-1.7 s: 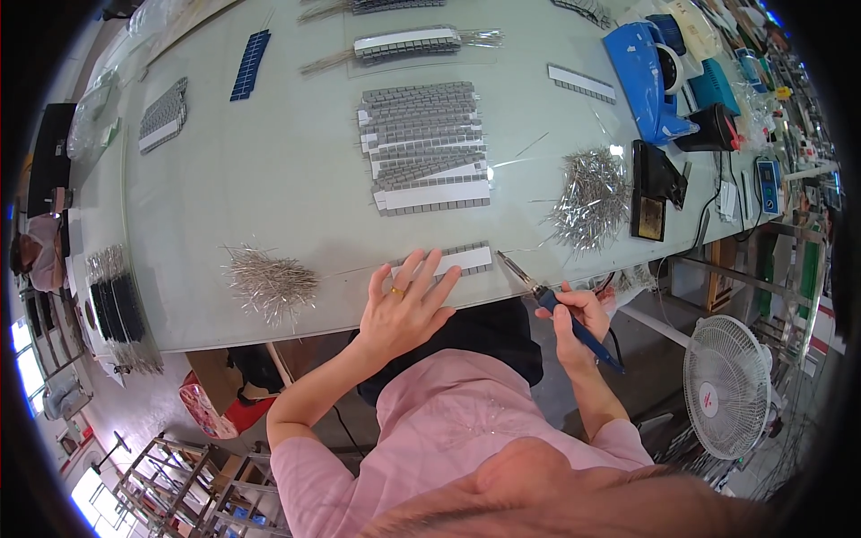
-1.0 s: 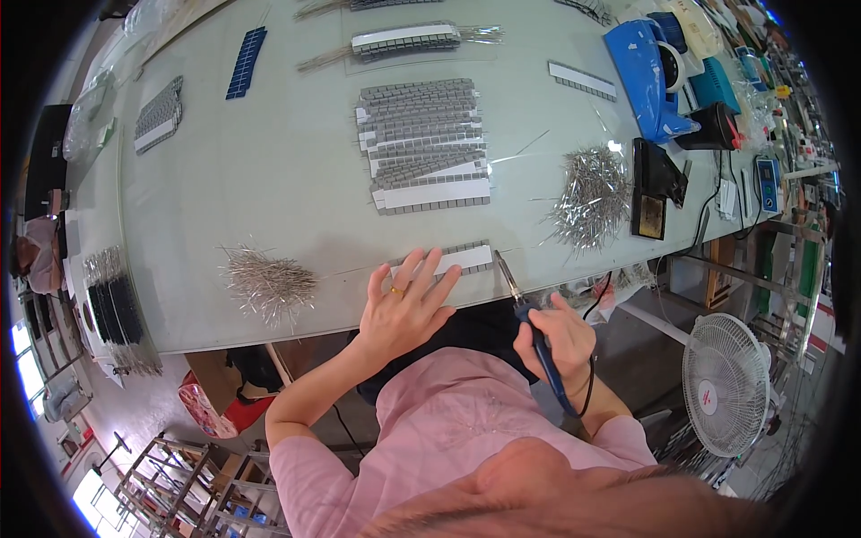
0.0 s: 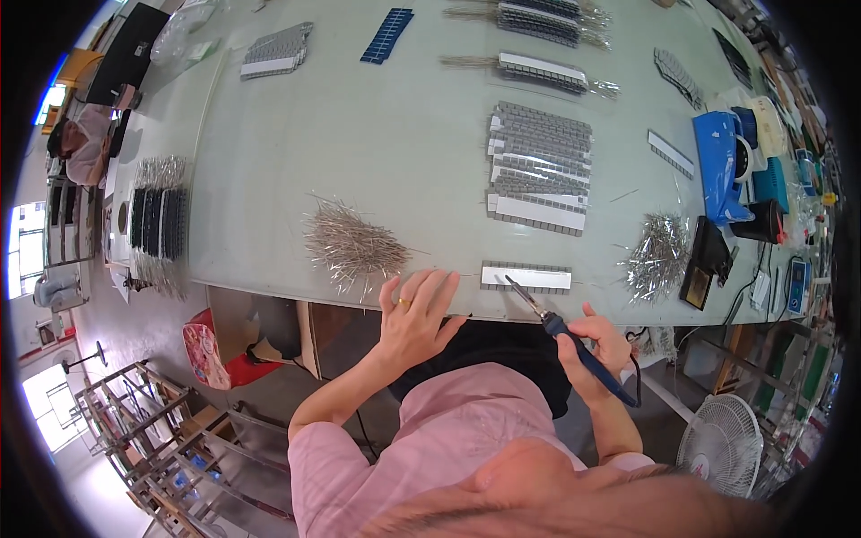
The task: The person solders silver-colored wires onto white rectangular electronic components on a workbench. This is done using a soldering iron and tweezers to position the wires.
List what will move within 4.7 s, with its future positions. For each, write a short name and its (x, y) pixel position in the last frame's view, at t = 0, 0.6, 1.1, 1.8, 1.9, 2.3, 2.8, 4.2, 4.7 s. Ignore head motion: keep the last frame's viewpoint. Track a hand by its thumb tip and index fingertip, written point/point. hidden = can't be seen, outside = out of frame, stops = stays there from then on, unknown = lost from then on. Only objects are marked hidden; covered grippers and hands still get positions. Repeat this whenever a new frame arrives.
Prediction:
blue-handled soldering iron: (562, 332) (536, 328) (537, 323) (597, 319) (574, 326) (530, 324) (547, 320) (639, 297) (636, 292)
white and gray rectangular strip: (526, 277) (526, 277) (526, 277) (526, 277) (526, 277) (526, 277) (526, 277) (534, 184) (535, 68)
right hand: (557, 338)/(571, 328) (529, 327)/(541, 321) (530, 321)/(540, 315) (594, 318)/(603, 316) (566, 325)/(579, 321) (526, 327)/(537, 320) (544, 320)/(553, 315) (641, 291)/(646, 287) (638, 288)/(641, 287)

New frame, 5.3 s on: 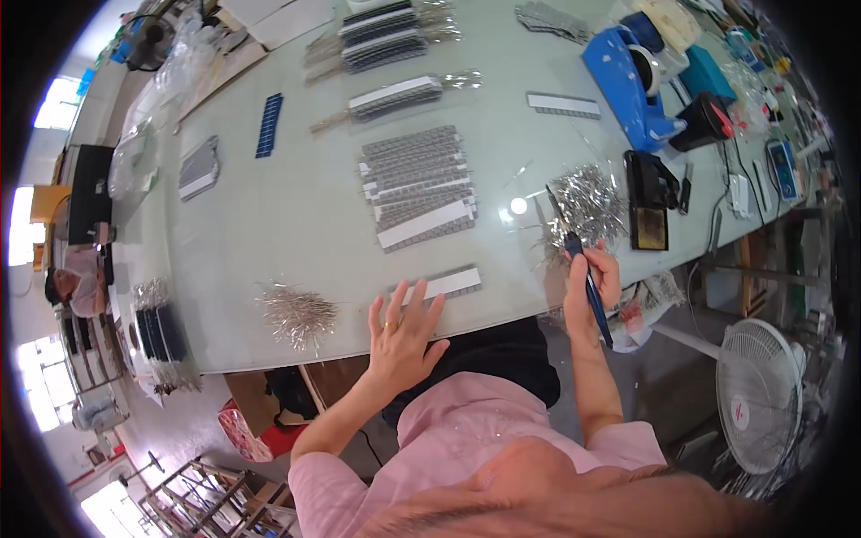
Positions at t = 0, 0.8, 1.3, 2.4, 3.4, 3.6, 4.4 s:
blue-handled soldering iron: (579, 260) (588, 284) (559, 323) (541, 329) (476, 327) (469, 327) (476, 312)
left hand: (443, 342)/(441, 298) (464, 326)/(469, 285) (451, 337)/(453, 297) (452, 336)/(450, 295) (414, 330)/(394, 296) (415, 332)/(396, 297) (418, 342)/(410, 320)
right hand: (579, 258)/(585, 254) (594, 283)/(602, 280) (556, 321)/(563, 318) (537, 330)/(544, 325) (475, 330)/(478, 322) (467, 327)/(469, 320) (475, 311)/(476, 306)

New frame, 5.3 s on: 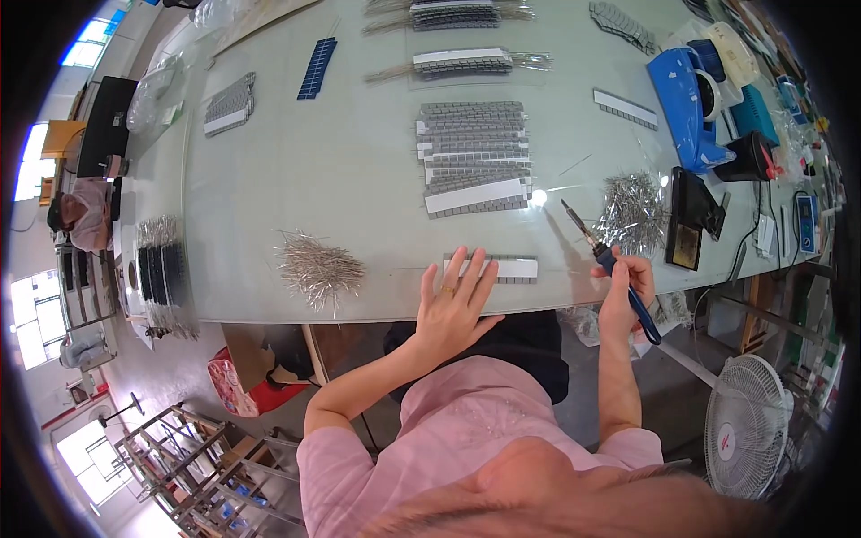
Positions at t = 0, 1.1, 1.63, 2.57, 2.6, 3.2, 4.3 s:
white and gray rectangular strip: (491, 269) (459, 53) stops
white and gray rectangular strip: (475, 196) (475, 196) (475, 196) (469, 202) (469, 205) (478, 229) (469, 263)
left hand: (496, 314)/(491, 266) (457, 68)/(467, 46) (465, 80)/(473, 40) (464, 218)/(473, 190) (461, 220)/(471, 193) (459, 229)/(484, 198) (502, 305)/(517, 264)

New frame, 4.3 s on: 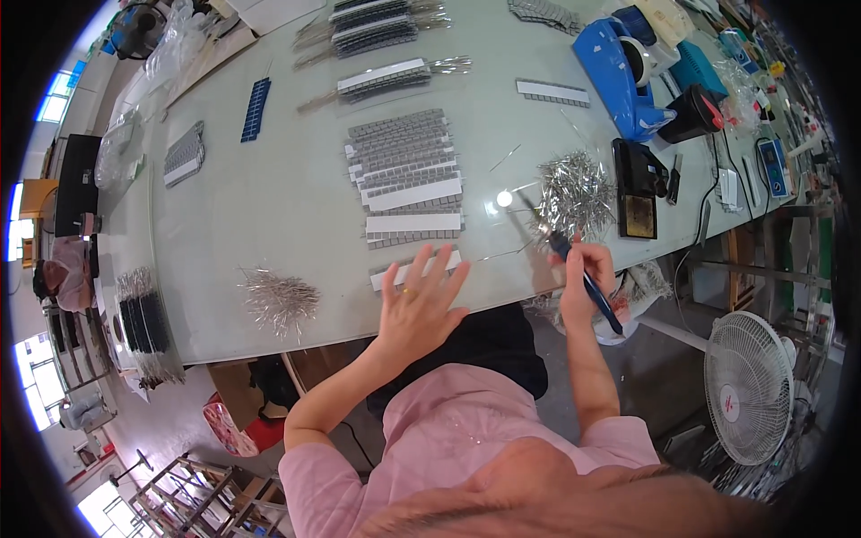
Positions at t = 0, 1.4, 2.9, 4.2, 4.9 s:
blue-handled soldering iron: (570, 258) (544, 304) (506, 307) (442, 319) (514, 278)
left hand: (459, 308)/(465, 266) (434, 321)/(435, 283) (392, 321)/(370, 288) (401, 321)/(380, 286) (447, 324)/(429, 281)
right hand: (573, 249)/(575, 250) (543, 299)/(550, 301) (507, 308)/(512, 301) (442, 321)/(440, 313) (514, 281)/(521, 272)

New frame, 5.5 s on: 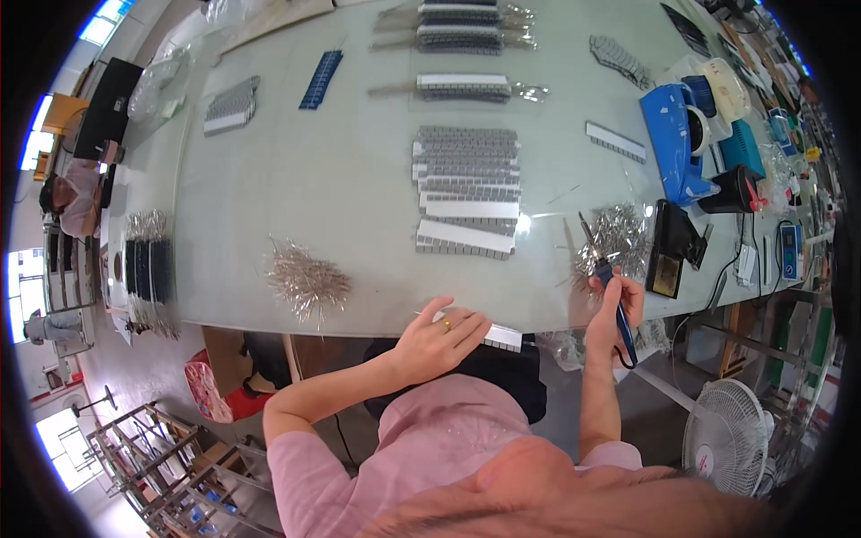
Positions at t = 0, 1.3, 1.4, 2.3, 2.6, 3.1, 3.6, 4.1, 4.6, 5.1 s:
blue-handled soldering iron: (608, 282) (603, 284) (605, 285) (604, 313) (575, 338) (565, 350) (560, 348) (577, 346) (545, 344) (499, 336)
white and gray rectangular strip: (478, 331) (466, 84) stops
white and gray rectangular strip: (465, 237) (468, 238) (469, 244) (461, 294) (460, 292) (470, 288) stops
left hand: (467, 339)/(483, 323) (461, 256)/(473, 228) (462, 263)/(475, 235) (509, 325)/(531, 289) (455, 336)/(472, 302) (465, 336)/(480, 300) (467, 337)/(482, 299) (395, 324)/(384, 288) (414, 325)/(396, 286) (420, 324)/(410, 286)
right hand: (613, 281)/(612, 278) (605, 280)/(608, 277) (608, 280)/(609, 278) (606, 312)/(612, 309) (576, 337)/(584, 335) (561, 349)/(572, 347) (555, 348)/(564, 346) (579, 349)/(585, 344) (541, 348)/(551, 340) (495, 338)/(501, 331)

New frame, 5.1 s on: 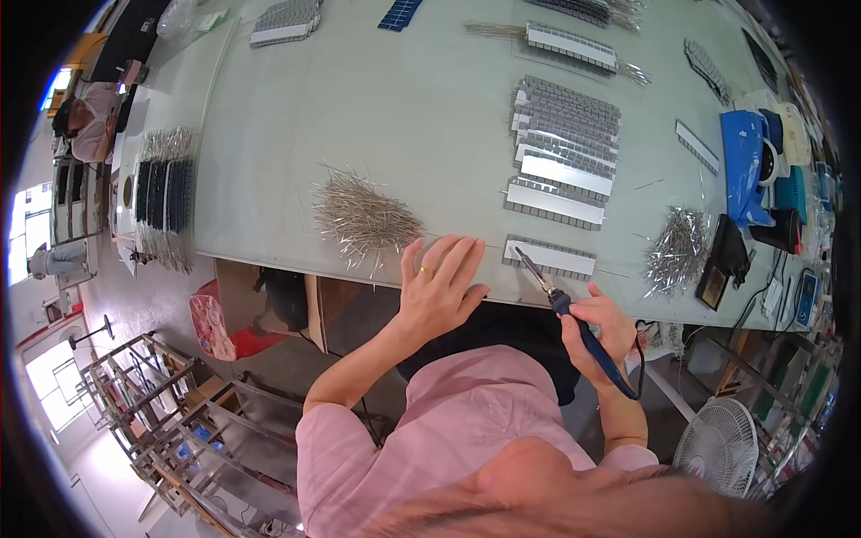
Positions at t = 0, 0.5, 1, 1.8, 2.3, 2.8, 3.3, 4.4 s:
blue-handled soldering iron: (569, 313) (554, 308) (561, 298) (659, 286) (652, 280) stops
white and gray rectangular strip: (549, 258) (549, 258) (549, 258) (544, 304) (575, 45) (579, 51) (568, 47) (564, 41)
left hand: (478, 286)/(478, 243) (481, 288)/(484, 248) (485, 297)/(490, 262) (527, 310)/(550, 302) (563, 46)/(580, 37) (551, 103)/(571, 78) (551, 67)/(562, 47) (571, 67)/(562, 36)
right hand: (564, 314)/(574, 309) (547, 310)/(559, 305) (556, 298)/(564, 294) (660, 287)/(665, 283) (656, 281)/(660, 277) (652, 279)/(656, 276) stops

